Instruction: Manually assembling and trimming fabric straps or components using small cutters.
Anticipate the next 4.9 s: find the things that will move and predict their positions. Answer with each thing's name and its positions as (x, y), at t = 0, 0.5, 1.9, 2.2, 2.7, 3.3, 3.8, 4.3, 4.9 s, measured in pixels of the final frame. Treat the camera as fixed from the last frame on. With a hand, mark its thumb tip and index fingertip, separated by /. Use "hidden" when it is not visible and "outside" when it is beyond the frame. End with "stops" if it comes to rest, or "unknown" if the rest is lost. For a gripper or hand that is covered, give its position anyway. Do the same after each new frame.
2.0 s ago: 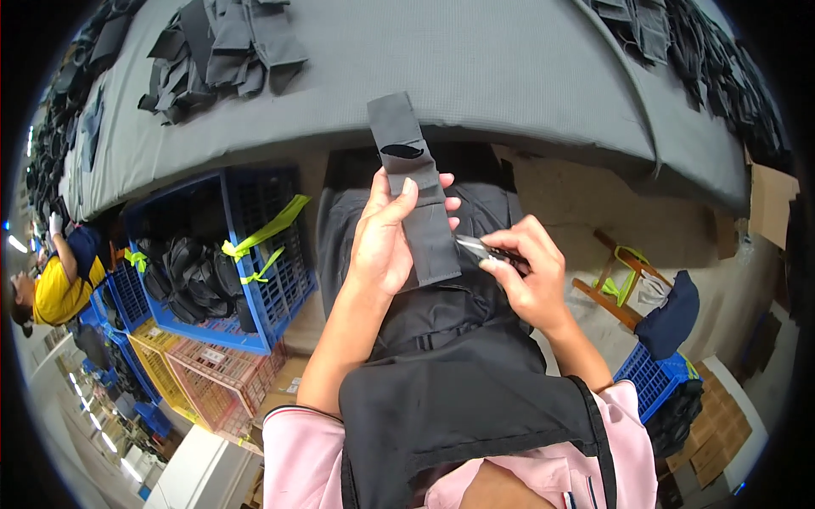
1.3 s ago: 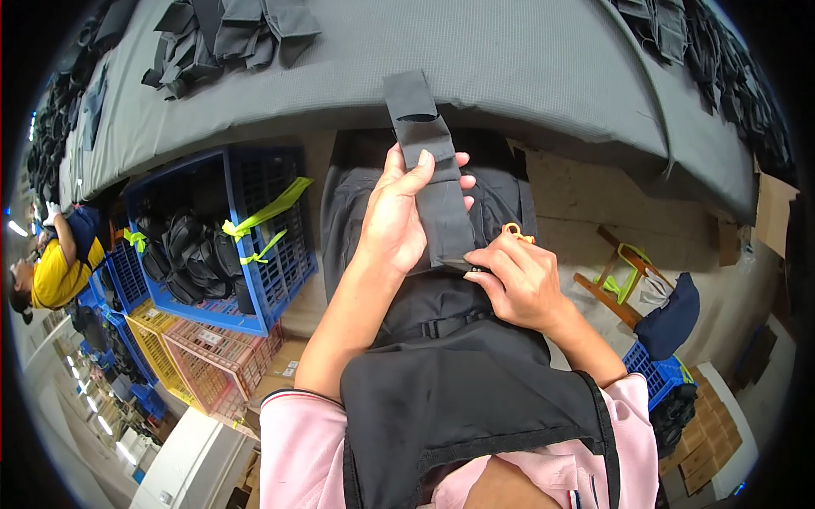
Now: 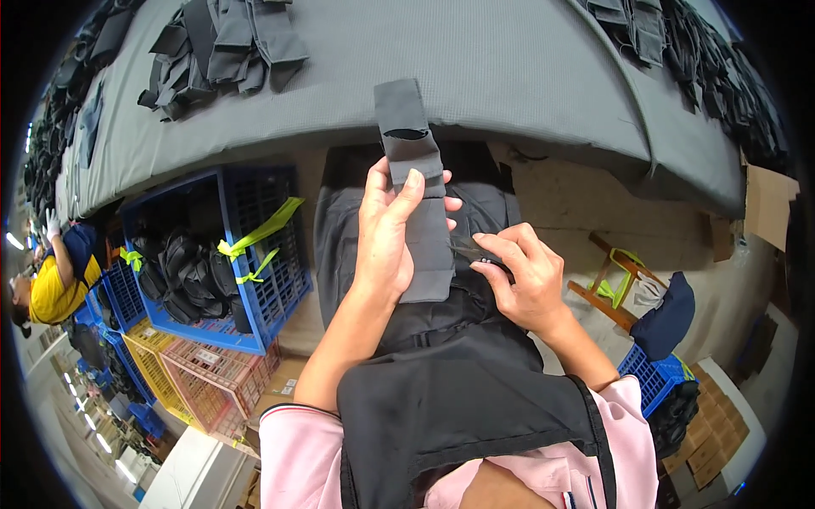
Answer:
thread snips with orange cord: (486, 253) (483, 256) (480, 259) (482, 259) (452, 264) (492, 235) (481, 156) (476, 156) (503, 234)
grey fabric strap with loops: (419, 193) (419, 196) (428, 195) (430, 195) (432, 194) (468, 230) (471, 246) (452, 241) (449, 242)
left hand: (419, 169)/(414, 154) (420, 173)/(415, 158) (432, 178)/(424, 162) (433, 178)/(424, 161) (433, 181)/(428, 167) (464, 264)/(445, 182) (487, 281)/(462, 243) (469, 259)/(433, 241) (469, 280)/(456, 219)
right hand: (480, 264)/(483, 239) (480, 266)/(485, 244) (477, 270)/(484, 249) (479, 268)/(487, 249) (459, 273)/(465, 257) (490, 233)/(482, 212) (463, 173)/(460, 183) (465, 170)/(461, 177) (498, 242)/(507, 225)

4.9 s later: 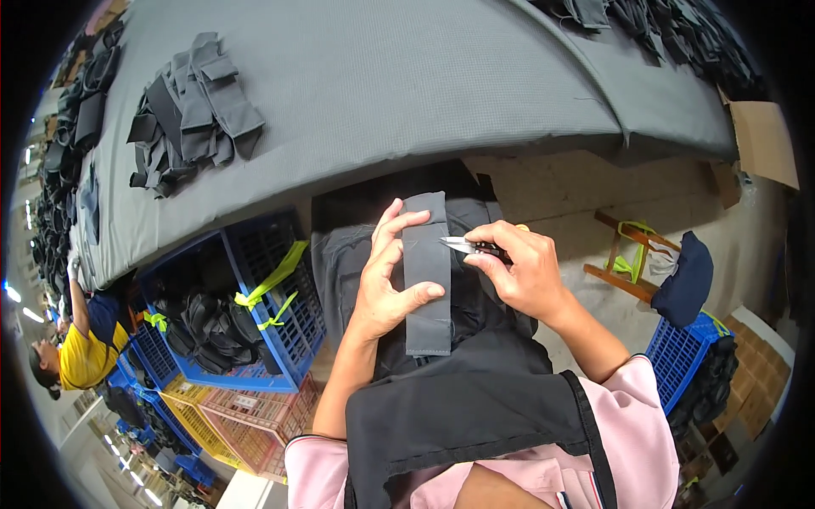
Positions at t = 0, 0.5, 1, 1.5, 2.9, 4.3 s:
thread snips with orange cord: (476, 248) (481, 250) (469, 251) (439, 326) (471, 237) (471, 269)
grey fabric strap with loops: (427, 267) (429, 267) (434, 270) (415, 254) (425, 251) (423, 266)
left hand: (450, 299)/(431, 243) (452, 296)/(434, 250) (450, 292)/(438, 260) (381, 208)/(403, 231) (434, 252)/(434, 237) (409, 236)/(424, 240)
right hand: (473, 257)/(478, 239) (476, 260)/(481, 239) (465, 264)/(472, 246) (457, 317)/(431, 302) (465, 246)/(469, 228) (464, 276)/(467, 256)

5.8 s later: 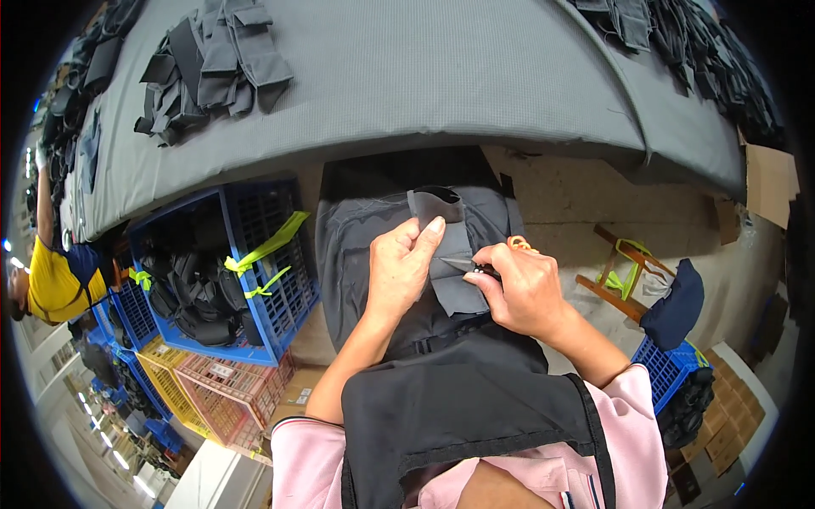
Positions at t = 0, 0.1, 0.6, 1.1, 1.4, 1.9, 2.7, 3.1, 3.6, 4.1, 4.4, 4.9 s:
thread snips with orange cord: (474, 267) (474, 267) (509, 232) (570, 222) (549, 201) (547, 202) (625, 31) (640, 34) (558, 71) (582, 104) (532, 102) (489, 137)
grey fabric strap with loops: (450, 251) (450, 252) (460, 246) (476, 211) (456, 182) (452, 154) (248, 39) stops
grey fabric strap with black band: hidden hidden hidden hidden hidden hidden hidden hidden (521, 36) (507, 48) (505, 64) (466, 115)
grey fabric strap: hidden hidden hidden hidden hidden hidden hidden hidden (576, 22) (575, 55) stops
left hand: (438, 220)/(422, 252) (437, 222)/(421, 253) (447, 213)/(444, 236) (448, 182)/(461, 192) (446, 157)/(435, 184) (407, 126)/(438, 123) (213, 84)/(196, 77) (261, 89)/(227, 70) (520, 51)/(488, 31) (510, 62)/(504, 36) (509, 115)/(492, 61) (475, 156)/(457, 111)
right hand: (470, 275)/(486, 263) (472, 276)/(488, 263) (485, 239)/(492, 233) (560, 210)/(546, 213) (539, 190)/(510, 201) (528, 193)/(504, 201) (608, 20)/(617, 16) (620, 24)/(638, 18) (546, 69)/(557, 62) (561, 93)/(547, 84) (504, 95)/(524, 63) (465, 140)/(480, 104)

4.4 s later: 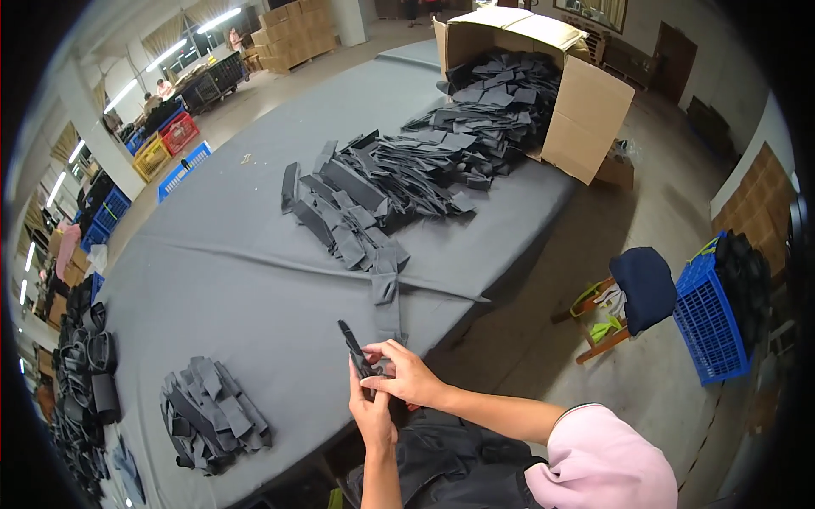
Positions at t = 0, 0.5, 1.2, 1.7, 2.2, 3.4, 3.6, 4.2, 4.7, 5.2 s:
thread snips with orange cord: (386, 366) (385, 398) (390, 395) (399, 397) (405, 437) (402, 456) (403, 465) (402, 468) (402, 464) (415, 447)
grey fabric strap with black band: (359, 359) (366, 397) (359, 398) (378, 421) (396, 465) (398, 481) (400, 483) (401, 491) (403, 489) (404, 454)
left hand: (382, 382)/(355, 358) (385, 413)/(363, 394) (382, 411)/(352, 395) (362, 427)/(366, 425) (353, 442)/(383, 447) (360, 446)/(395, 455) (364, 445)/(398, 458) (376, 450)/(406, 450) (372, 445)/(407, 458) (387, 434)/(393, 433)
right hand: (369, 378)/(366, 349) (374, 411)/(368, 386) (379, 415)/(365, 390) (400, 407)/(379, 402) (409, 442)/(390, 426) (415, 453)/(398, 450) (416, 453)/(402, 453) (412, 458)/(402, 455) (414, 461)/(397, 456) (410, 455)/(405, 447)

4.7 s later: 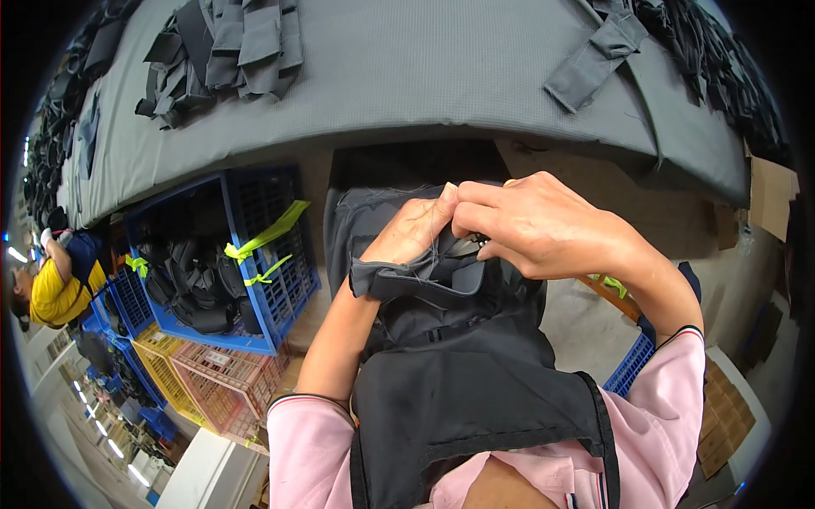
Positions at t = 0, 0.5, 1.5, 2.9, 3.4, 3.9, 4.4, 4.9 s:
thread snips with orange cord: (471, 242) (492, 228) (466, 141) (547, 188) (517, 211) (500, 209) (502, 204) (524, 212)
grey fabric strap with black band: (430, 274) (458, 221) (414, 123) (459, 141) (436, 154) stops
left hand: (451, 182)/(463, 232) (465, 180)/(465, 184) (433, 157)/(423, 128) (479, 196)/(461, 152) (461, 201)/(443, 161) (463, 200)/(441, 159) (463, 199)/(441, 166) (453, 199)/(438, 161)
right hand: (486, 249)/(478, 227) (477, 233)/(479, 217) (477, 151)/(463, 132) (517, 194)/(499, 191) (512, 222)/(519, 191) (504, 218)/(504, 189) (505, 216)/(508, 189) (510, 220)/(516, 192)

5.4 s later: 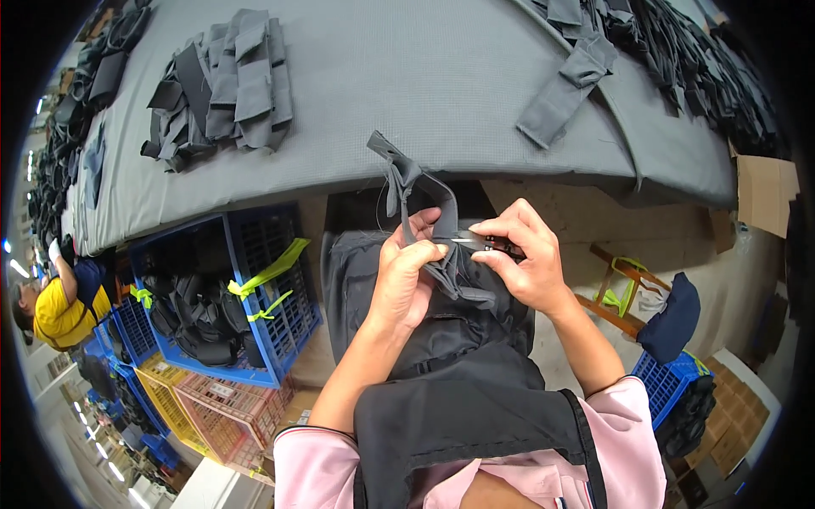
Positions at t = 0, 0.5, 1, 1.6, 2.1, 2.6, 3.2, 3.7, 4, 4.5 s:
thread snips with orange cord: (486, 243) (467, 253) (457, 287) (452, 294) (474, 276) (440, 261) (482, 262) (475, 263) (486, 263) (492, 264)
grey fabric strap with black band: (427, 210) (414, 209) (404, 218) (414, 219) (407, 223) (416, 226) (417, 232) (420, 235) (419, 231) (426, 228)
left hand: (440, 246)/(437, 212) (404, 212)/(441, 199) (371, 208)/(426, 194) (382, 208)/(433, 197) (377, 213)/(433, 200) (390, 223)/(439, 210) (389, 227)/(428, 213) (388, 227)/(426, 217) (388, 221)/(425, 212) (400, 224)/(433, 217)
right hand: (478, 253)/(479, 227) (449, 266)/(458, 240) (456, 297)/(461, 273) (455, 301)/(457, 286) (465, 280)/(472, 263) (452, 268)/(452, 253) (471, 273)/(481, 254) (475, 268)/(481, 252) (474, 267)/(484, 250) (479, 267)/(487, 256)

